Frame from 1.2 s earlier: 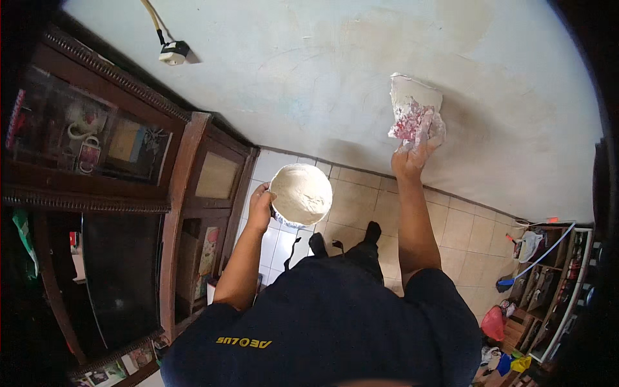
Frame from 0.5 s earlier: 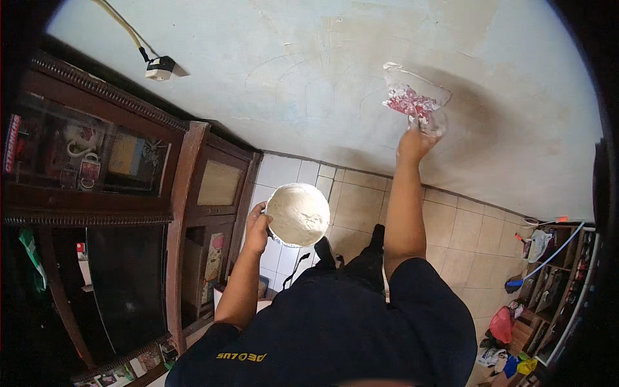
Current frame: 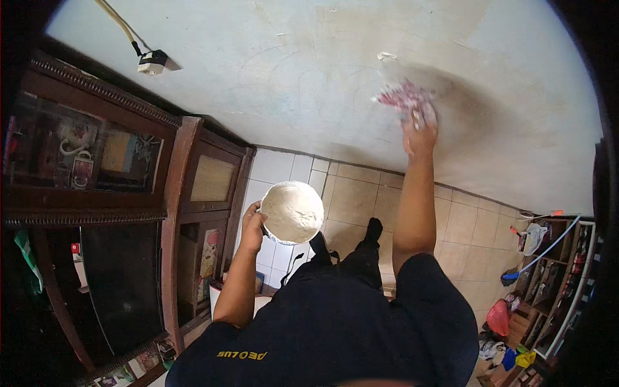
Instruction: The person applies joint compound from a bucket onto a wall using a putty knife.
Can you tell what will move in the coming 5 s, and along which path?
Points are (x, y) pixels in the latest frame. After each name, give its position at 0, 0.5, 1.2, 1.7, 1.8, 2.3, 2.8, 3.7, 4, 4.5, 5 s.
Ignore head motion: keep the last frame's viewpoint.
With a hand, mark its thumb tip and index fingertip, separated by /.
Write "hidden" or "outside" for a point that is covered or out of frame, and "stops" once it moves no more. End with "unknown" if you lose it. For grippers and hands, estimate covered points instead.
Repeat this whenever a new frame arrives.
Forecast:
white bucket of joint compound: (292, 212) (294, 212) (296, 215) (302, 211) (303, 210) (307, 214) (306, 214) (296, 218) stops
wide red putty knife: (406, 95) (386, 92) (404, 86) (422, 80) (419, 66) (396, 121) (380, 94) (373, 125) (404, 54) (377, 122) (366, 113)
left hand: (263, 215)/(266, 202) (264, 216)/(267, 203) (267, 217)/(270, 204) (271, 214)/(276, 198) (272, 214)/(278, 197) (276, 216)/(283, 198) (275, 217)/(283, 200) (266, 221)/(274, 203) stops
right hand: (406, 113)/(418, 100) (391, 106)/(393, 103) (412, 103)/(416, 99) (431, 107)/(433, 98) (430, 91)/(431, 84) (406, 136)/(407, 130) (389, 106)/(387, 104) (387, 137)/(386, 133) (414, 83)/(418, 77) (389, 138)/(392, 133) (374, 126)/(376, 122)

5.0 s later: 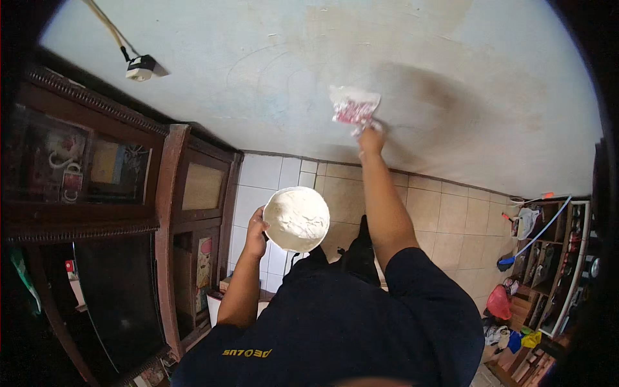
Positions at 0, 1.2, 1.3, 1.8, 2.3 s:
wide red putty knife: (355, 108) (374, 73) (371, 74) (374, 74) (375, 82)
right hand: (364, 121)/(365, 117) (384, 92)/(387, 87) (380, 90)/(381, 88) (374, 81)/(380, 83) (377, 96)/(386, 94)

